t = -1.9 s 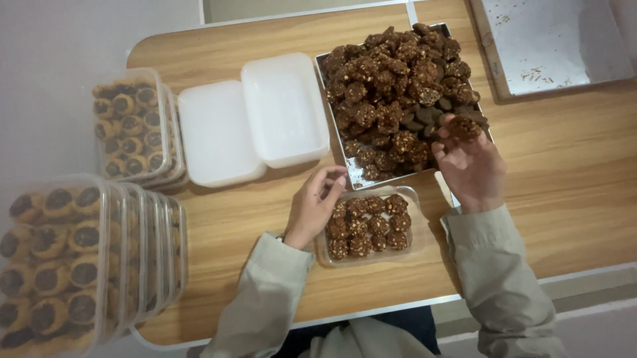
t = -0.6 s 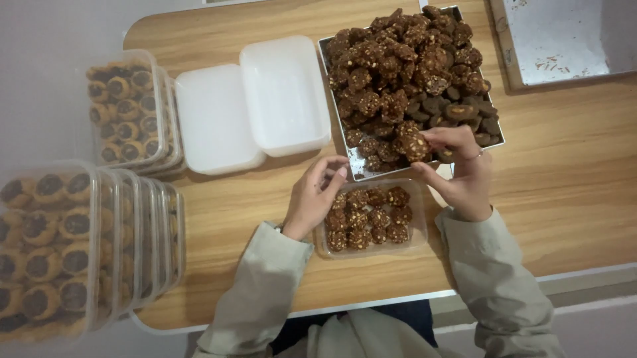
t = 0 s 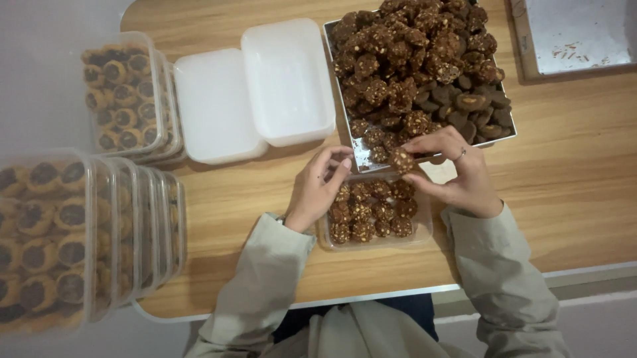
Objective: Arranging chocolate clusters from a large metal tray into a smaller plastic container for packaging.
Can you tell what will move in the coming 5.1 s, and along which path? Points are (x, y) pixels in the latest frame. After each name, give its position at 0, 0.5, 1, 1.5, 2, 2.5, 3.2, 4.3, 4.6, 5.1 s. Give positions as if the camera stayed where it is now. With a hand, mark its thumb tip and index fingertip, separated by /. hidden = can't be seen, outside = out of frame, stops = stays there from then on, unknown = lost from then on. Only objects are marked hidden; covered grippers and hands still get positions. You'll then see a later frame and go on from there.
nutty chocolate cluster: (402, 160) (388, 200) (390, 227) (388, 229) (387, 229) (386, 228) (385, 231) (381, 234) stops
right hand: (403, 174)/(408, 150) (394, 215)/(389, 192) (398, 245)/(388, 219) (397, 247)/(384, 221) (394, 240)/(387, 223) (394, 235)/(394, 222) (394, 243)/(389, 222) (389, 246)/(389, 226) (390, 246)/(392, 227) (389, 240)/(388, 226)

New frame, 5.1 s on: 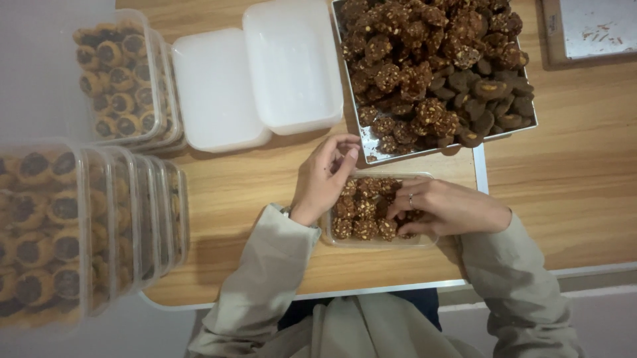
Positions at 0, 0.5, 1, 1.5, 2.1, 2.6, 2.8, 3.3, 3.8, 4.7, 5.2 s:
left hand: (356, 152)/(357, 143) (355, 153)/(357, 142) (354, 153)/(356, 143) (354, 152)/(356, 142) (353, 152)/(356, 142) (353, 148)/(352, 138) (350, 149)/(351, 137) (347, 148)/(348, 134) (348, 156)/(351, 143) (351, 155)/(355, 143) (354, 154)/(358, 143)
right hand: (396, 235)/(396, 221) (401, 207)/(398, 184) (395, 221)/(397, 205) (394, 239)/(382, 221) (395, 235)/(381, 217) (438, 156)/(425, 158) (457, 143)/(441, 145) (462, 143)/(456, 136) (460, 147)/(453, 139) (432, 145)/(424, 142) (393, 137)/(396, 135)

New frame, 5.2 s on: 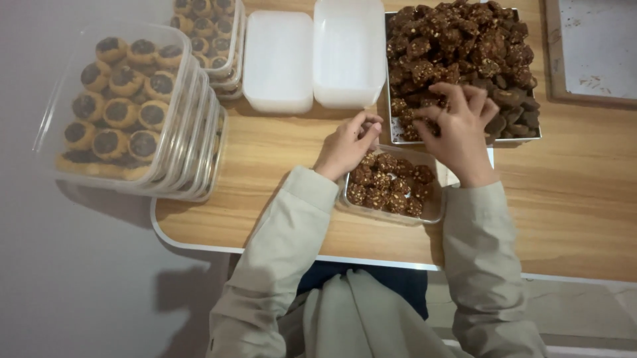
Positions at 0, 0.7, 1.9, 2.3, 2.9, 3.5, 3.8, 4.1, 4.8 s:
nutty chocolate cluster: (410, 132) (410, 132) (410, 132) (409, 131) (404, 124) (398, 127) (400, 127) (405, 125) (476, 91)
right hand: (419, 118)/(422, 115) (423, 125)/(424, 122) (419, 136)/(417, 132) (409, 135)/(412, 132) (411, 125)/(414, 119) (405, 118)/(405, 116) (392, 140)/(391, 114) (396, 135)/(404, 112) (490, 98)/(466, 89)

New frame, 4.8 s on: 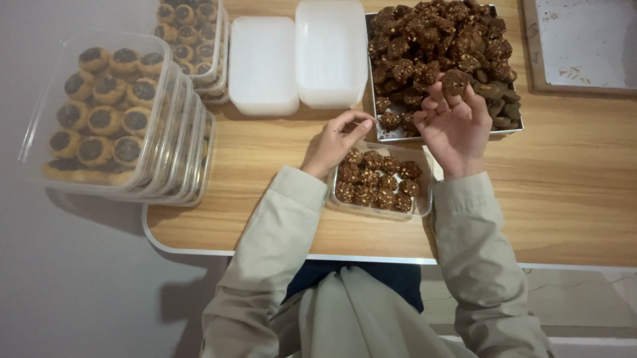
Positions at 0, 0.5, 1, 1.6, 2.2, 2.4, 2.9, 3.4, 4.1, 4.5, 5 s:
nutty chocolate cluster: (455, 83) (456, 83) (459, 82) (455, 82) (459, 79) (449, 86) (427, 95) (396, 112) (382, 117) (386, 120) (380, 149)
left hand: (372, 123)/(373, 119) (373, 127)/(375, 122) (371, 131)/(370, 122) (372, 152)/(377, 126) (370, 140)/(373, 119) (369, 134)/(368, 117) (365, 117)/(362, 107) (355, 106)/(351, 99) (378, 124)/(372, 120) (358, 108)/(362, 112) (343, 110)/(353, 109)
right hand: (469, 89)/(445, 82) (472, 90)/(445, 81) (473, 89)/(453, 84) (464, 89)/(453, 88) (469, 85)/(455, 84) (461, 86)/(447, 81) (440, 98)/(428, 100) (386, 123)/(400, 97) (384, 130)/(384, 102) (383, 133)/(383, 106) (383, 161)/(375, 139)

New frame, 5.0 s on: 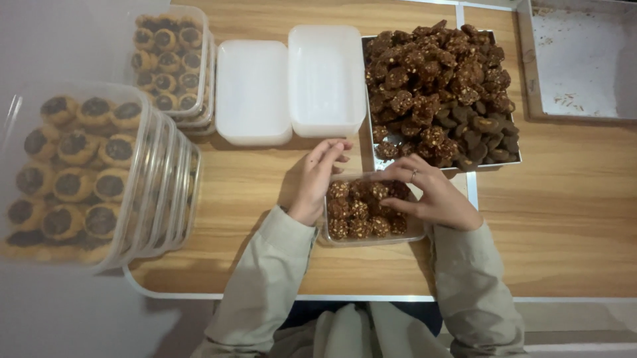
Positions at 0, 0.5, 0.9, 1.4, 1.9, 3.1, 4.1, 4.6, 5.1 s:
nutty chocolate cluster: (378, 192) (380, 208) stops
nutty chocolate cluster: (434, 137) (434, 137) (434, 137) (434, 137) (434, 137) (434, 137) (432, 136) (450, 123) (456, 125)
right hand: (382, 204)/(373, 182) (386, 221)/(372, 201) (386, 221)/(370, 202) (386, 219)/(374, 200) (391, 212)/(379, 190) (436, 147)/(447, 129) (427, 150)/(450, 131) (439, 135)/(465, 118) (447, 135)/(469, 117)

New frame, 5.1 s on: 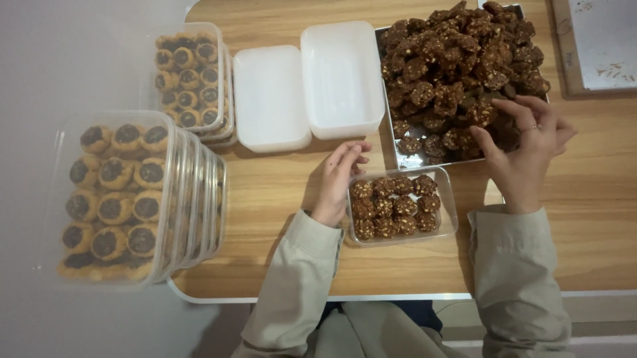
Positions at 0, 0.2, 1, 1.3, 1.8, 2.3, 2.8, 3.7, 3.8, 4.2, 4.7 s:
nutty chocolate cluster: hidden hidden hidden hidden (448, 98) (448, 98) (442, 98) (419, 105) (417, 133) (406, 150) (400, 169)
left hand: (358, 149)/(367, 146) (358, 149)/(367, 146) (356, 144)/(368, 143) (356, 145)/(368, 143) (357, 147)/(368, 145) (357, 148)/(365, 144) (354, 145)/(364, 142) (358, 146)/(366, 143) (364, 147)/(370, 142) (403, 180)/(394, 143) (405, 184)/(396, 155)
right hand: (473, 125)/(496, 104) (478, 125)/(500, 104) (458, 156)/(481, 126) (452, 153)/(446, 131) (437, 151)/(441, 131) (457, 127)/(462, 118) (447, 112)/(445, 97) (424, 117)/(427, 107) (423, 136)/(421, 129) (415, 156)/(406, 152) (411, 165)/(400, 166)

